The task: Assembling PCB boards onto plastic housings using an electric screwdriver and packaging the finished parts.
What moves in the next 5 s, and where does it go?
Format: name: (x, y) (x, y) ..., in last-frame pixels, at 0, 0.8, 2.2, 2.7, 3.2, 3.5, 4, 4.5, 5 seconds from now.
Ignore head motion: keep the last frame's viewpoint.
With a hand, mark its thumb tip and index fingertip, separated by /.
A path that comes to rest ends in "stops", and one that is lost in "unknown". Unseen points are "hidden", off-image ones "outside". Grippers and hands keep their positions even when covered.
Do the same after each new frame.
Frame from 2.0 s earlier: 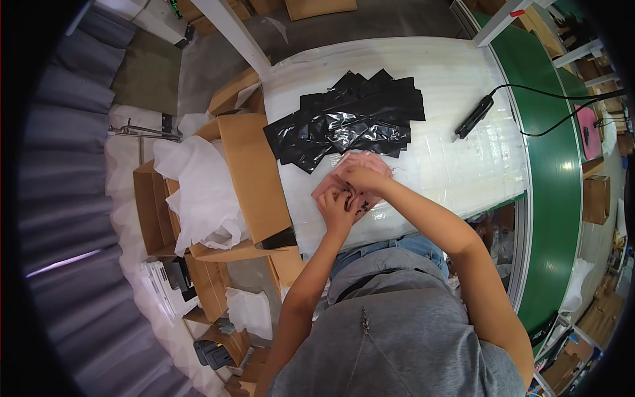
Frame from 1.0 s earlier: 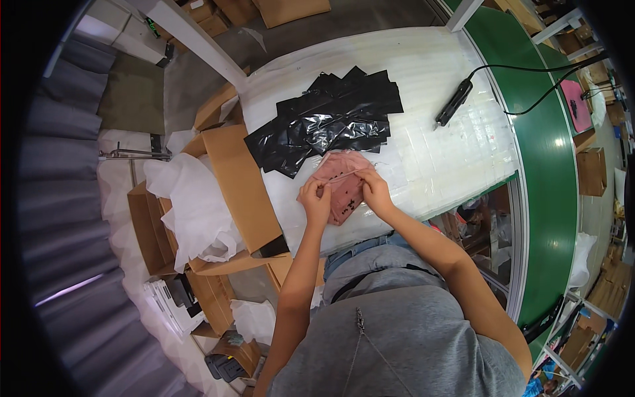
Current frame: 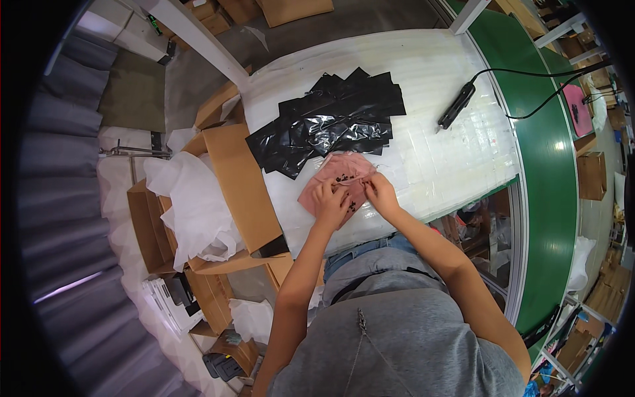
left hand: (348, 196)/(346, 193) (340, 210)/(338, 205) (335, 222)/(331, 220) (336, 226)/(335, 221) (358, 221)/(366, 220) (353, 221)/(360, 220) (322, 191)/(329, 187) (324, 193)/(329, 187) (329, 217)/(326, 222)
right hand: (368, 186)/(368, 181) (352, 175)/(351, 170) (359, 217)/(356, 208) (365, 213)/(364, 208) (362, 235)/(359, 229) (358, 233)/(354, 225) (357, 208)/(364, 207) (381, 203)/(384, 202) (372, 214)/(371, 208)

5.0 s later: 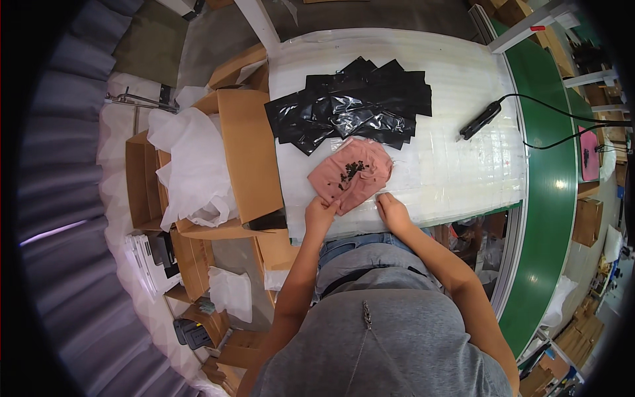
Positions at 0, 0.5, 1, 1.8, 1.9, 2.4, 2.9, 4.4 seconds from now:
pink cloth: (350, 175) (349, 175) (349, 175) (348, 175) (347, 174) (347, 176) (343, 170) (315, 187)
left hand: (334, 201)/(330, 206) (333, 197)/(327, 192) (332, 189)/(326, 181) (331, 188)/(323, 177) (330, 189)/(323, 179) (327, 187)/(323, 183) (340, 177)/(335, 167) (297, 187)/(314, 181)
right hand: (378, 206)/(379, 201) (376, 191)/(375, 182) (363, 189)/(365, 184) (349, 180)/(352, 177) (355, 177)/(358, 173) (374, 167)/(386, 160) (358, 178)/(359, 165) (356, 191)/(356, 187)

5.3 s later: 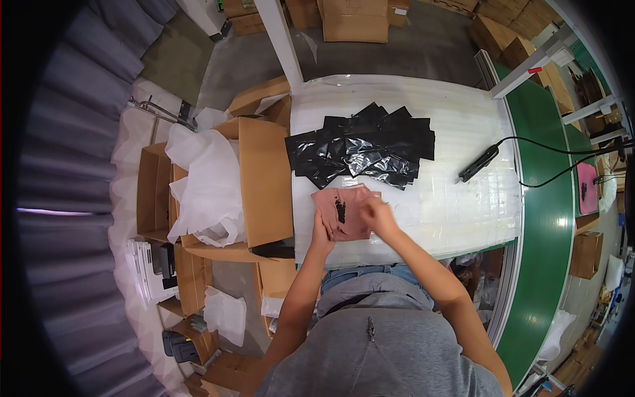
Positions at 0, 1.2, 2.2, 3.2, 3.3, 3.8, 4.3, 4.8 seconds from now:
pink cloth: (344, 211) (260, 27) hidden hidden hidden hidden hidden hidden
bunch of black plastic bags: (362, 147) (362, 147) (362, 147) (363, 156) (371, 154) (368, 170) (422, 240) (458, 235)
left hand: (319, 206)/(334, 201) (249, 1)/outside unknown
right hand: (362, 210)/(362, 206) (437, 210)/(426, 194) (444, 205)/(443, 194) (363, 152)/(366, 139) (364, 151)/(366, 141) (369, 178)/(366, 165) (433, 270)/(428, 248) (484, 236)/(482, 224)

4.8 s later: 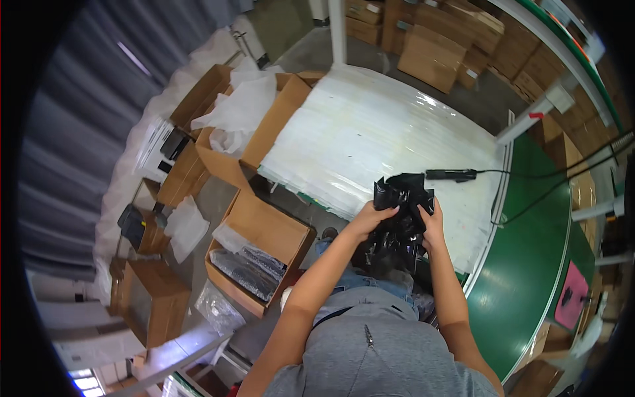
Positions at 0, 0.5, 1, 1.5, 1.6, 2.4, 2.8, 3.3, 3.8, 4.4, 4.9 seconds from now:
bunch of black plastic bags: (399, 213) (398, 185) (406, 213) (379, 265) (371, 260) hidden hidden hidden hidden hidden hidden
left hand: (398, 209)/(399, 205) (390, 173)/(391, 166) (403, 221)/(410, 200) (378, 262)/(382, 256) (375, 257)/(379, 251) (389, 154)/(378, 149) (398, 166)/(394, 159) (381, 217)/(381, 213) (336, 274)/(338, 266) (269, 326)/(268, 329) (261, 312)/(263, 316)
right hand: (416, 205)/(418, 195) (408, 182)/(408, 172) (401, 210)/(400, 205) (379, 291)/(381, 286) (378, 299)/(380, 295) (386, 284)/(385, 279) (386, 279)/(386, 276) (374, 285)/(374, 282) (365, 304)/(362, 303) (330, 189)/(333, 182) (327, 178)/(343, 160)

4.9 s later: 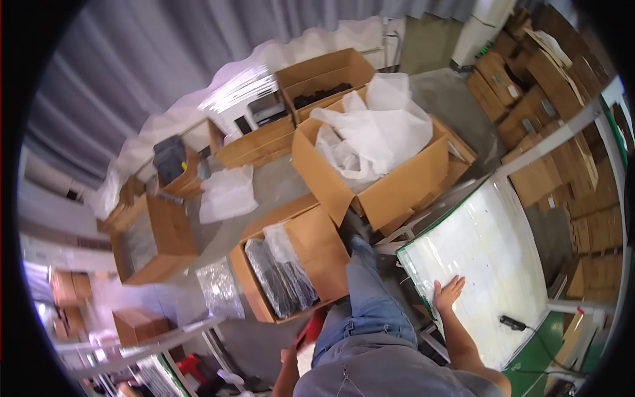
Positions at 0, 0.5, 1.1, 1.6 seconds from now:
cardboard box of white foam sheets: (372, 154) (382, 139) (399, 145) (398, 87)
left hand: (293, 347)/(289, 348) (311, 200)/(302, 207) (350, 188)/(346, 188) (275, 113)/(278, 109)
right hand: (439, 283)/(460, 277) (391, 178)/(404, 187) (420, 201)/(421, 200) (416, 130)/(416, 133)

